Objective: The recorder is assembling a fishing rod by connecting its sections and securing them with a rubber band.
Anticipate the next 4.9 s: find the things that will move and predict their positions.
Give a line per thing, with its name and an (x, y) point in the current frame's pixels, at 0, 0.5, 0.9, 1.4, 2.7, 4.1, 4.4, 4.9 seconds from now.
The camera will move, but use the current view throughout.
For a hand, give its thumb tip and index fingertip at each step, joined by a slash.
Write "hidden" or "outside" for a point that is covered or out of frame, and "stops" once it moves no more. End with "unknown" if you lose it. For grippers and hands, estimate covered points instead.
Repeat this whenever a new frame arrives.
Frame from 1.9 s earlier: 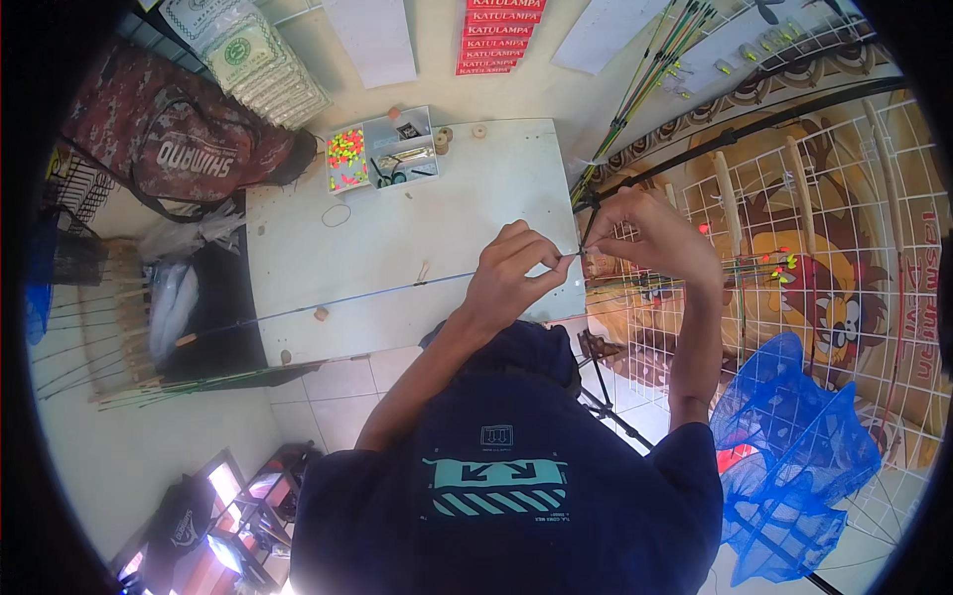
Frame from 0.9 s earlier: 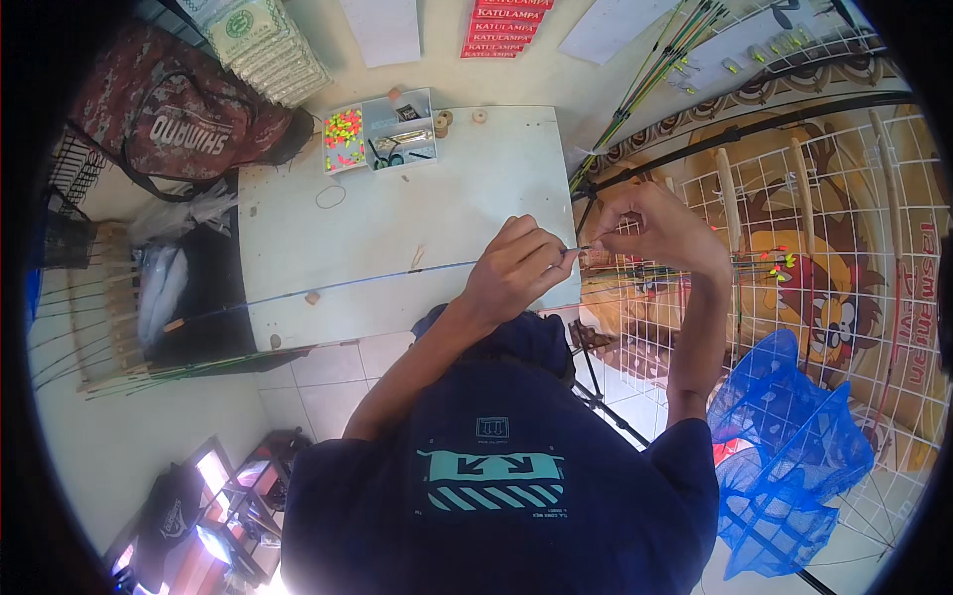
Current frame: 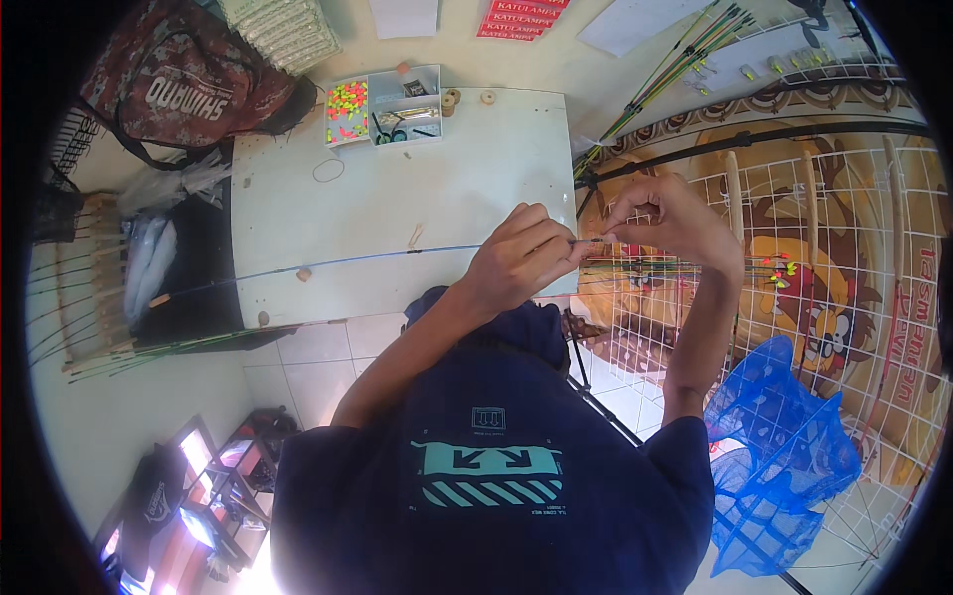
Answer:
thin blue fishing rod: (432, 250) (430, 248) (429, 247) (436, 239) (452, 235) stops

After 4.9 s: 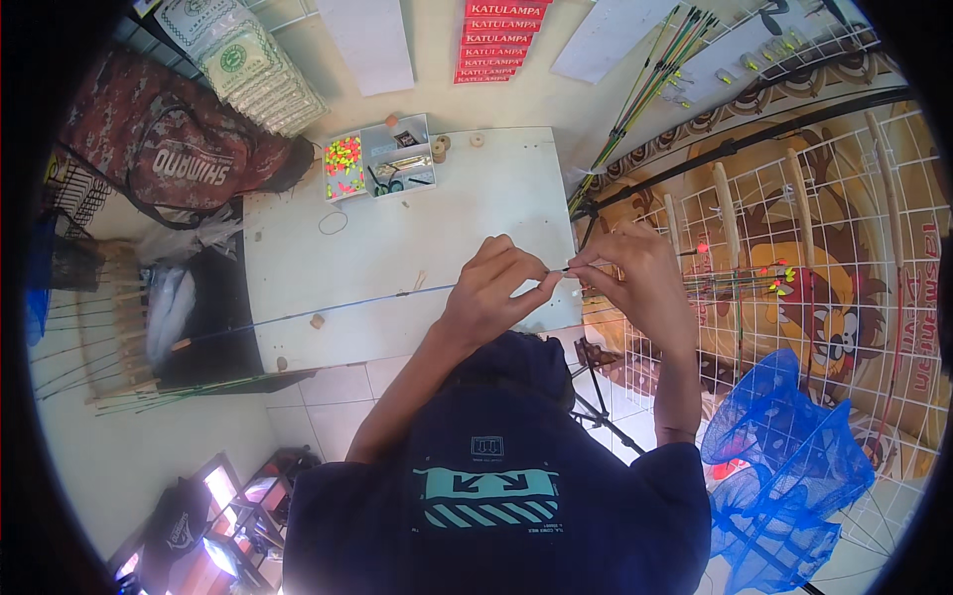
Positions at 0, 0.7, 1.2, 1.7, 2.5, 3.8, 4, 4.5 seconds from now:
thin blue fishing rod: (438, 287) (438, 289) (435, 291) (435, 295) (435, 307) (444, 296) stops
left hand: (551, 279)/(540, 280) (547, 274)/(538, 275) (545, 276)/(531, 281) (544, 277)/(528, 285) (561, 278)/(556, 278) (561, 276)/(560, 250) (554, 274)/(558, 258) (556, 267)/(555, 260)
right hand: (581, 272)/(586, 264) (577, 276)/(584, 267) (582, 287)/(583, 273) (590, 301)/(581, 276) (588, 310)/(580, 284) (598, 282)/(586, 257) (596, 282)/(582, 260) (581, 289)/(580, 272)

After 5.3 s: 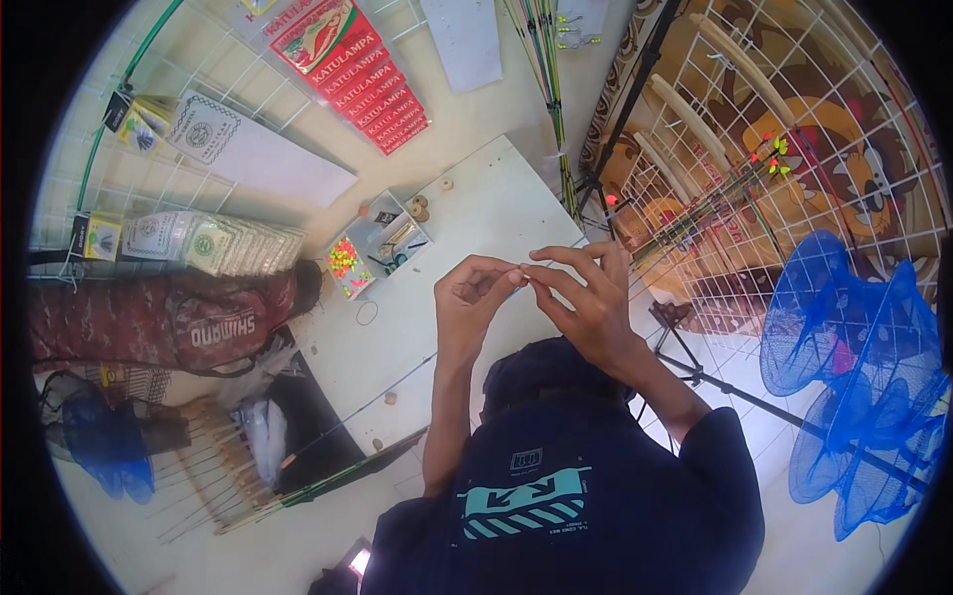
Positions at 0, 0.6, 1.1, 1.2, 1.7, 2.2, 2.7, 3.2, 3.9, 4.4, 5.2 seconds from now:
right hand: (544, 287)/(535, 271) (534, 285)/(526, 273) (527, 289)/(526, 275) (527, 291)/(526, 275) (528, 293)/(523, 276) (529, 294)/(520, 275) (528, 291)/(531, 281) (531, 289)/(535, 281) (530, 292)/(536, 281) (528, 292)/(530, 281) (524, 287)/(524, 272)

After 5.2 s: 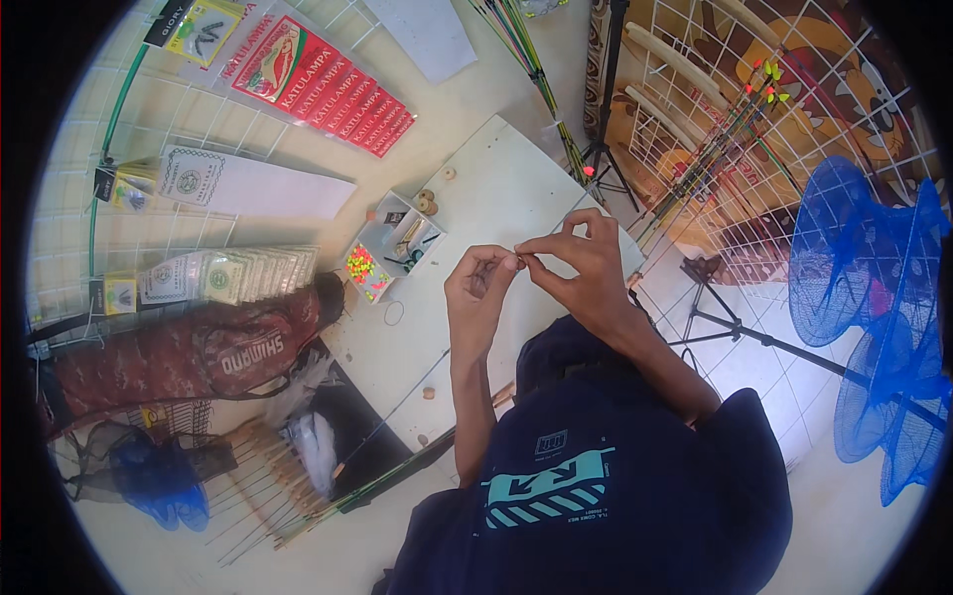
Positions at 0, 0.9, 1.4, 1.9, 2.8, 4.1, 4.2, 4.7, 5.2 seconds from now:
thin blue fishing rod: (444, 356) (455, 350) (456, 349) (448, 326) (440, 343) (445, 353) (447, 354) stops
small rubber band: (517, 254) (519, 261) (520, 257) (526, 250) (509, 259) (497, 278) (496, 281) (487, 292) (472, 289)
left hand: (514, 260)/(512, 256) (511, 263)/(507, 257) (514, 260)/(510, 259) (512, 258)/(508, 258) (507, 277)/(497, 261) (493, 294)/(488, 305) (496, 297)/(490, 308) (514, 305)/(507, 308) (513, 300)/(505, 300)
right hand: (530, 263)/(527, 247) (531, 277)/(532, 264) (534, 271)/(532, 256) (542, 269)/(536, 253) (543, 263)/(525, 253) (517, 276)/(511, 270) (513, 276)/(506, 269) (497, 284)/(492, 280) (470, 291)/(458, 287)

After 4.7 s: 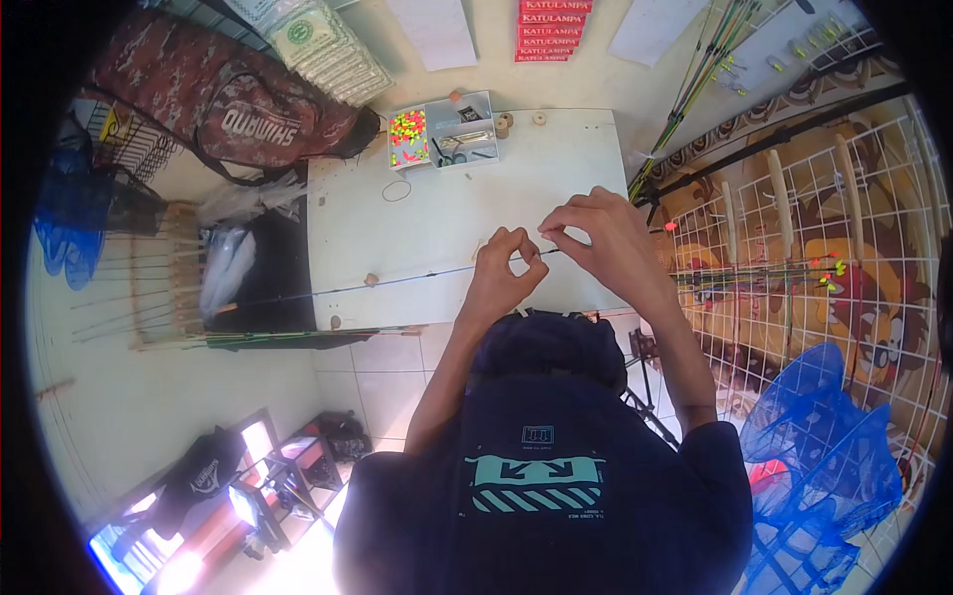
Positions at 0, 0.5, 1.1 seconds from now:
small rubber band: (541, 235) (524, 223) (565, 239)
right hand: (555, 236)/(553, 229) (534, 223)/(525, 212) (579, 238)/(576, 232)

